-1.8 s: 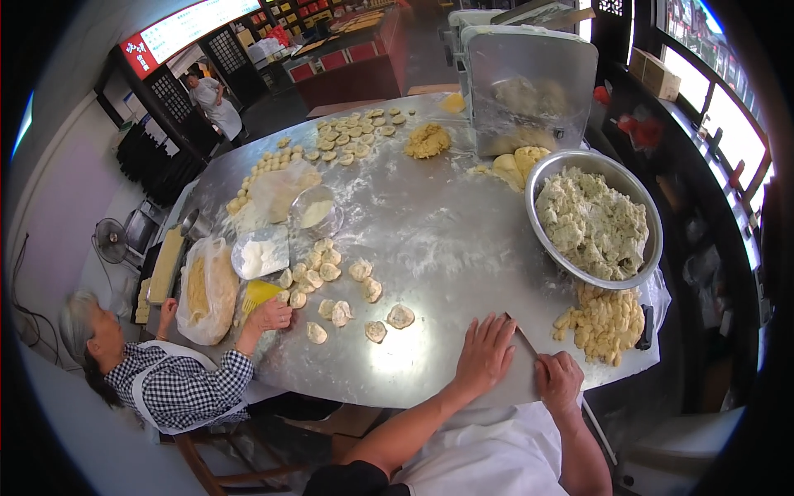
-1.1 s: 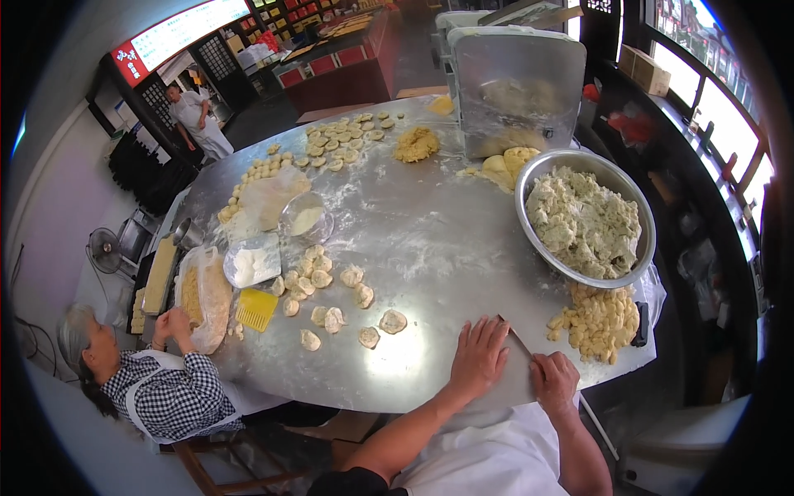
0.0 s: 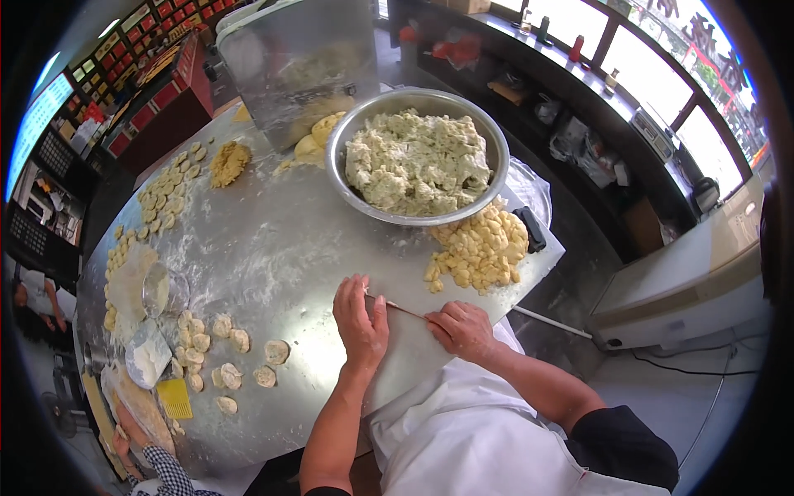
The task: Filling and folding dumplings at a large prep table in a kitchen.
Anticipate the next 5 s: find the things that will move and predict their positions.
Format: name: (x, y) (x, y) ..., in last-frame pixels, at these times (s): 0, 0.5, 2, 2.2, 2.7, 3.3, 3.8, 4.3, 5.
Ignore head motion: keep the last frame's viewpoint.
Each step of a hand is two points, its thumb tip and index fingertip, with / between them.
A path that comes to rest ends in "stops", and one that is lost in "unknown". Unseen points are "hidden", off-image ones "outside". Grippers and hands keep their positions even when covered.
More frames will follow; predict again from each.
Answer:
large yellow dough lump: (308, 150) (308, 150) (302, 218) (315, 215) (313, 221) stops
small rough dough ball: hidden hidden hidden hidden hidden (433, 309) hidden hidden (420, 291)
left hand: (381, 301)/(367, 280) (345, 220)/(335, 207) (299, 238)/(288, 228) (327, 240)/(314, 221) (430, 327)/(434, 309) (435, 322)/(426, 296) (464, 261)/(460, 236) (417, 261)/(408, 240) (427, 292)/(422, 274)
right hand: (433, 324)/(433, 320) (438, 324)/(438, 316) (429, 324)/(429, 319) (463, 297)/(467, 282) (498, 256)/(502, 243) (442, 333)/(442, 310) (499, 272)/(510, 247) (472, 247)/(476, 224) (472, 272)/(473, 245)

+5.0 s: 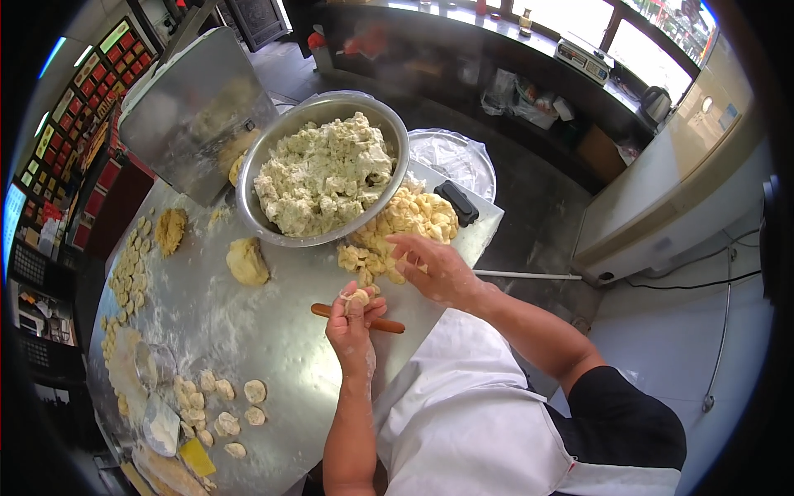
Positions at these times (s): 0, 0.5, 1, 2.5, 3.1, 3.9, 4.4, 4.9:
wooden filling spatula: (368, 321) (368, 321) (368, 321) (368, 321) (368, 321) (368, 321) (356, 309) (360, 302)
small rough dough ball: (357, 299) (351, 310) (327, 323) (328, 353) (302, 334) stops
small pale dough wrapper: hidden hidden (434, 241) (348, 343) (357, 320) (336, 355) (327, 366) (336, 366)
left hand: (361, 299)/(356, 282) (334, 312)/(346, 294) (321, 323)/(324, 306) (312, 351)/(318, 342) (337, 344)/(307, 313) (332, 351)/(327, 333) (323, 363)/(309, 341) (351, 364)/(356, 340)
right hand: (398, 267)/(391, 241) (417, 226)/(410, 220) (435, 244)/(437, 228) (337, 356)/(330, 342) (356, 307)/(345, 306) (375, 311)/(373, 303) (385, 325)/(374, 316) (359, 378)/(331, 352)

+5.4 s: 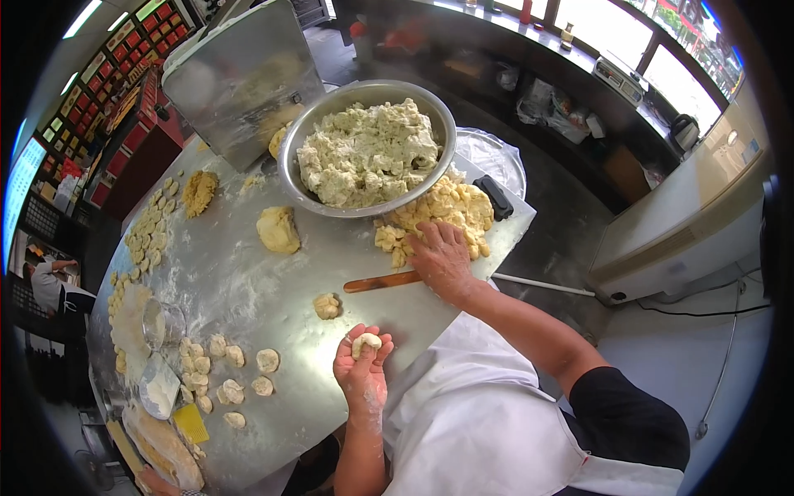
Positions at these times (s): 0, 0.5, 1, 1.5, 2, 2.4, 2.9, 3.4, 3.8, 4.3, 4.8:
small pale dough wrapper: (366, 343) (345, 344) (376, 332) (380, 331) (383, 328) (381, 338) (383, 343) (386, 344) (392, 345) (376, 349) (378, 345)
left hand: (371, 346)/(359, 326) (345, 358)/(335, 326) (367, 337)/(370, 314) (376, 329)/(373, 309) (369, 331)/(373, 307) (376, 336)/(376, 311) (383, 344)/(384, 322) (378, 340)/(386, 321) (383, 347)/(391, 326) (378, 345)/(387, 330) (379, 344)/(388, 324)
right hand: (413, 258)/(409, 234) (460, 226)/(461, 214) (457, 241)/(457, 242) (389, 328)/(389, 313) (392, 342)/(375, 318) (392, 358)/(366, 321) (393, 368)/(361, 321) (395, 373)/(363, 321) (396, 371)/(365, 324) (392, 376)/(363, 322) (382, 374)/(358, 323)

